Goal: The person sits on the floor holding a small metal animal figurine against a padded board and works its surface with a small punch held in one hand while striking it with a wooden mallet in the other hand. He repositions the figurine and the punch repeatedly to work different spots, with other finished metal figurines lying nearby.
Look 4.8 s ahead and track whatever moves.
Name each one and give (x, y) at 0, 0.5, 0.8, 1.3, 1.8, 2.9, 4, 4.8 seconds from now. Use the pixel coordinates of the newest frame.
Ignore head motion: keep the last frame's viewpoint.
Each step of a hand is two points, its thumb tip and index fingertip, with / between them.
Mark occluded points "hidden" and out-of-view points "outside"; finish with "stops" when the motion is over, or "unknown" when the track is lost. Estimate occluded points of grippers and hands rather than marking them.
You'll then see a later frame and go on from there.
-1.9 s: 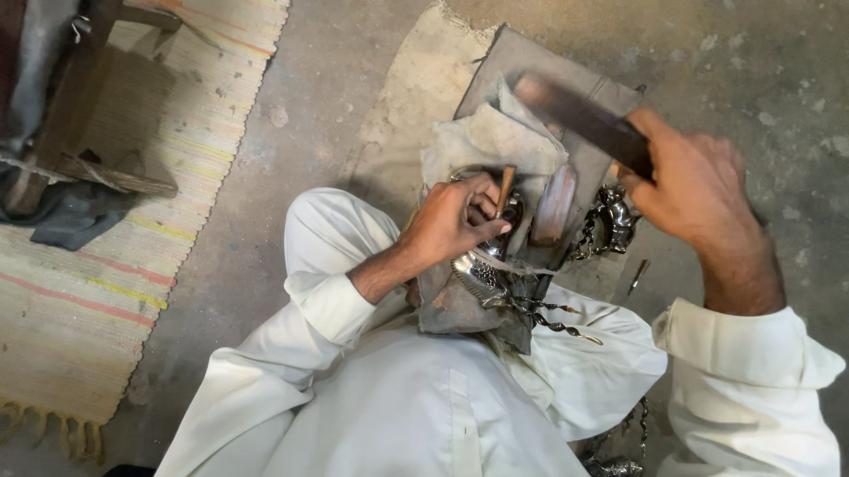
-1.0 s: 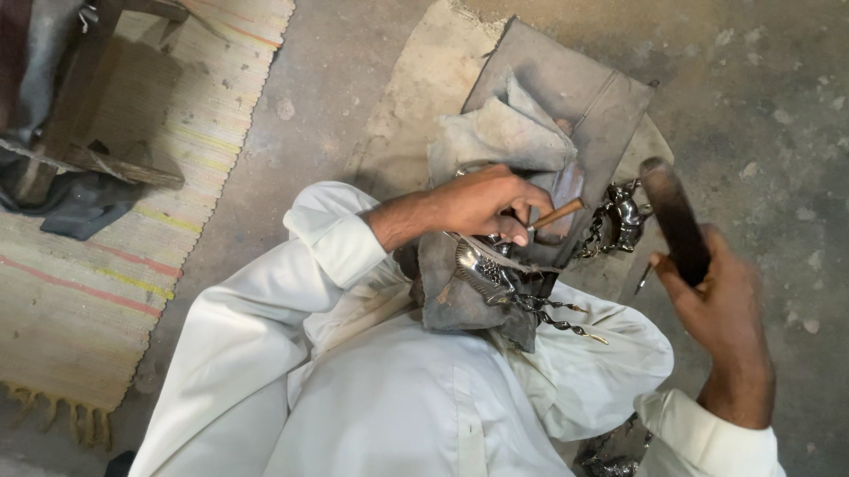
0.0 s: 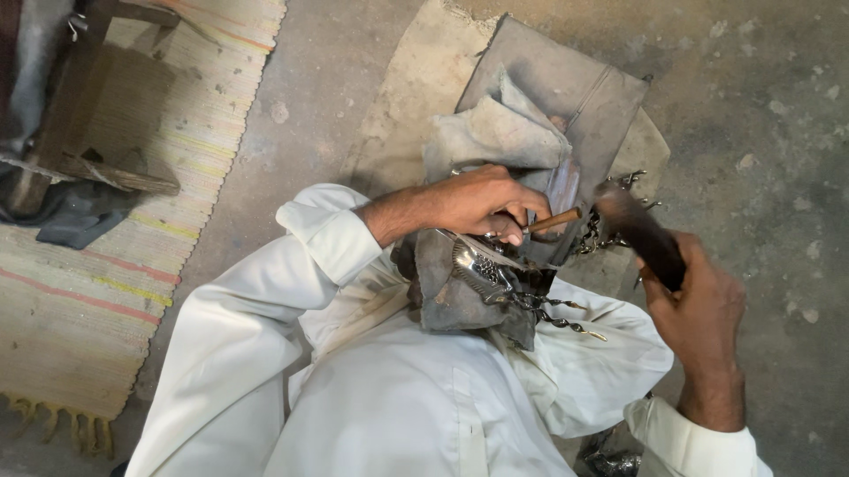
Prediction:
dark wooden mallet stick: (661, 257) (682, 175) (642, 171) (633, 208) (664, 251) (658, 242) (630, 208) (660, 253)
small punch with brown handle: (548, 223) (529, 195) (517, 187) (532, 203) (546, 218) (536, 210) (512, 170) (547, 219)
left hand: (520, 247)/(542, 226) (517, 229)/(523, 198) (511, 224)/(508, 197) (516, 235)/(528, 205) (519, 244)/(542, 223) (514, 239)/(530, 212) (508, 213)/(513, 183) (518, 247)/(538, 225)
right hand: (644, 268)/(663, 242) (641, 203)/(666, 170) (628, 201)/(637, 170) (618, 228)/(636, 200) (643, 265)/(666, 236) (637, 253)/(661, 226) (608, 238)/(624, 209) (647, 268)/(660, 234)

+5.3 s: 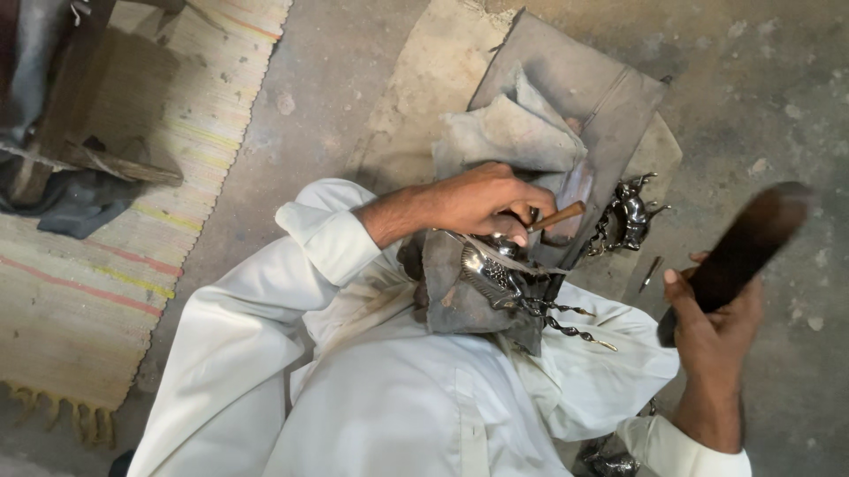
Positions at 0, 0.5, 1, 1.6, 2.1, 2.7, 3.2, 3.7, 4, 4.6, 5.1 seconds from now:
dark wooden mallet stick: (727, 268) (678, 238) (686, 178) (609, 289) (568, 310) (565, 309) (590, 292) (640, 240) (612, 214) (698, 234) (700, 244)
small punch with brown handle: (552, 220) (549, 213) (522, 191) (423, 171) (442, 183) (460, 198) (463, 181) (498, 179) (498, 185) (555, 202) (535, 184)
left hand: (527, 246)/(544, 223) (522, 242)/(538, 220) (513, 228)/(510, 203) (434, 196)/(432, 172) (453, 210)/(452, 186) (469, 224)/(472, 199) (476, 207)/(477, 175) (508, 211)/(499, 187) (509, 215)/(490, 195) (536, 226)/(546, 202) (527, 213)/(528, 186)
right hand: (671, 278)/(701, 261) (657, 249)/(679, 221) (659, 190)/(668, 156) (584, 284)/(587, 282) (547, 284)/(549, 278) (544, 278)/(545, 273) (570, 273)/(569, 274) (609, 260)/(612, 233) (596, 231)/(614, 205) (680, 236)/(690, 200) (670, 252)/(674, 212)

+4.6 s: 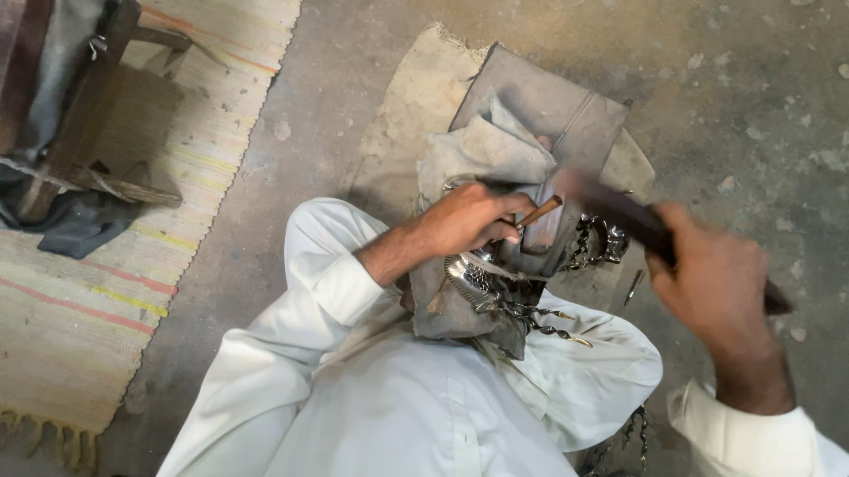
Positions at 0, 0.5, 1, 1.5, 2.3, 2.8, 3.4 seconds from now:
dark wooden mallet stick: (670, 241) (672, 251) (646, 215) (682, 225) (656, 272) (621, 293) (647, 275)
small punch with brown handle: (535, 215) (515, 197) (491, 207) (520, 203) (546, 225) (544, 247) (541, 226)
left hand: (518, 238)/(526, 215) (509, 225)/(509, 199) (498, 233)/(489, 208) (514, 232)/(513, 204) (522, 250)/(535, 228) (516, 258)/(533, 242) (517, 248)/(535, 224)
right hand: (653, 244)/(659, 210) (646, 260)/(646, 222) (631, 226)/(636, 190) (660, 235)/(670, 209) (631, 279)/(655, 266) (617, 308)/(633, 290) (637, 287)/(652, 264)

